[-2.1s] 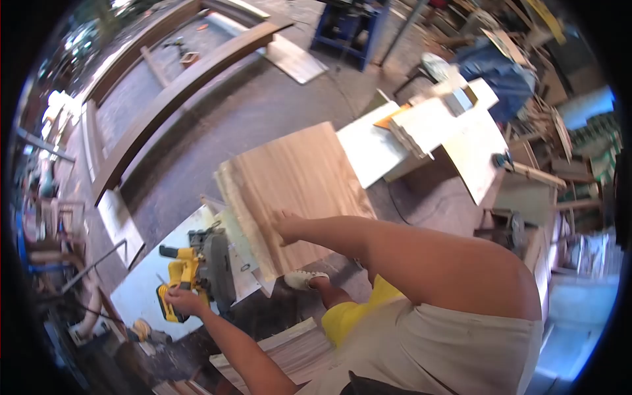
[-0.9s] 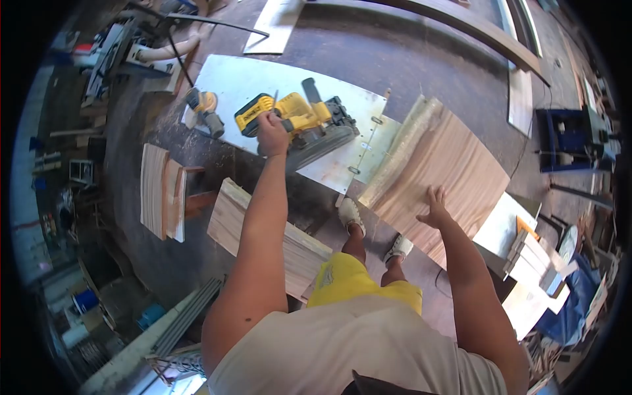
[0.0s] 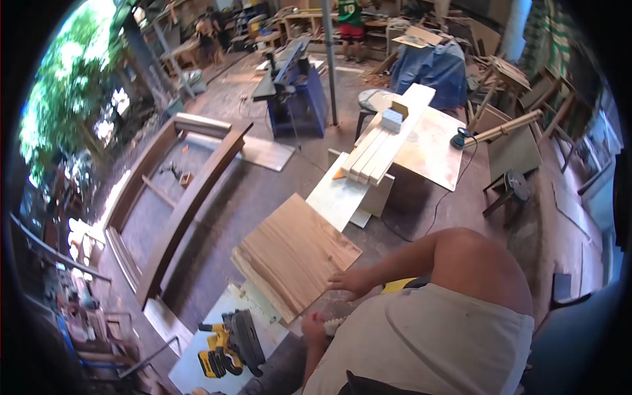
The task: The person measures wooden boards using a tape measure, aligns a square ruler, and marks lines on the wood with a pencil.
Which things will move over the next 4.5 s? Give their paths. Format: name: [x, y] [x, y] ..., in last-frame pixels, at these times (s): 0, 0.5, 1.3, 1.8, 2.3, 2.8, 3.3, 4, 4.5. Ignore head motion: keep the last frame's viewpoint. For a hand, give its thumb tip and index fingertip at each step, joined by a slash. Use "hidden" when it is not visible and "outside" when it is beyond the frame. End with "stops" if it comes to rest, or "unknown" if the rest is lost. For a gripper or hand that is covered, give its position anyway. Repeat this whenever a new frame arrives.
pencil: [328, 305] [411, 257] [458, 250] [413, 243] [417, 246] [433, 237] [424, 229] [435, 232] hidden
left hand: [316, 315]/[316, 314] [403, 268]/[399, 271] [373, 280]/[367, 273] [321, 297]/[317, 293] [322, 294]/[319, 290] [344, 278]/[339, 275] [331, 281]/[323, 276] [329, 288]/[318, 287] [336, 289]/[327, 288]
right hand: [347, 300]/[328, 289] [424, 254]/[422, 253] [464, 258]/[465, 259] [423, 243]/[423, 245] [424, 251]/[425, 249] [440, 246]/[442, 247] [433, 238]/[433, 237] [436, 238]/[437, 239] [437, 238]/[438, 240]

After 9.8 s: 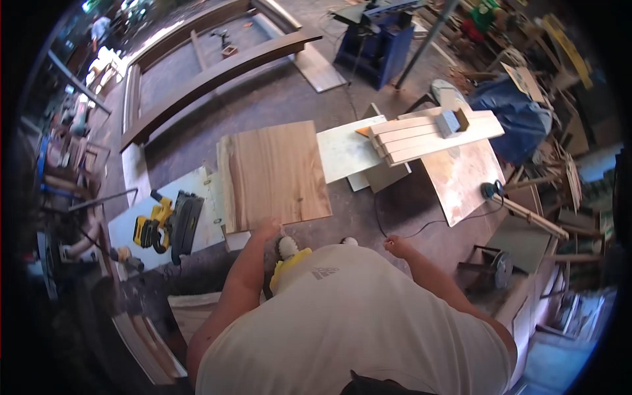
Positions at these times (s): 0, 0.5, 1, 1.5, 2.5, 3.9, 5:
pencil: [385, 237] [329, 171] [324, 161] [319, 152] stops
left hand: [280, 227]/[275, 220] [241, 198]/[229, 190] [228, 179]/[219, 184] [228, 176]/[220, 182] [232, 192]/[228, 191] [227, 176]/[224, 180] [227, 181]/[219, 185]
right hand: [382, 245]/[385, 242] [317, 186]/[325, 169] [304, 155]/[319, 156] stops

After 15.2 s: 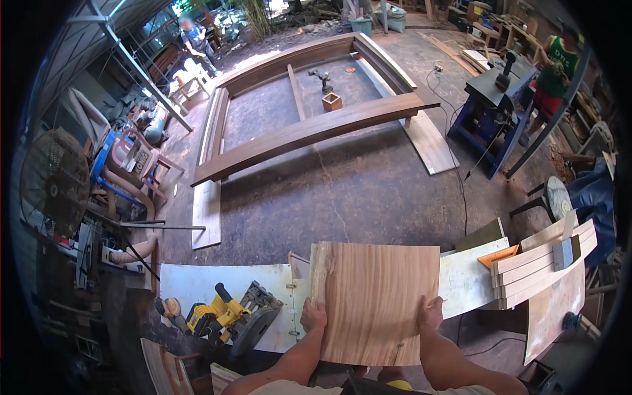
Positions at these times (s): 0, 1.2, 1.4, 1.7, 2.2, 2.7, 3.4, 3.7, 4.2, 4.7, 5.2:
pencil: [436, 301] [436, 301] [437, 302] [439, 301] [441, 301] [441, 302] [443, 304] [440, 326] [513, 367] [515, 376] hidden
left hand: [320, 301]/[307, 299] [321, 301]/[307, 299] [320, 302]/[308, 299] [321, 301]/[309, 299] [322, 301]/[309, 299] [320, 301]/[310, 300] [323, 302]/[310, 301] [338, 346]/[321, 338] [421, 374]/[419, 363] [380, 370]/[374, 360] [529, 303]/[530, 289]
right hand: [424, 298]/[435, 300] [425, 298]/[435, 302] [425, 300]/[435, 303] [425, 299]/[434, 304] [427, 299]/[435, 305] [427, 299]/[435, 305] [430, 302]/[438, 306] [436, 336]/[439, 326] [515, 365]/[514, 365] [515, 377]/[514, 376] [573, 271]/[577, 268]

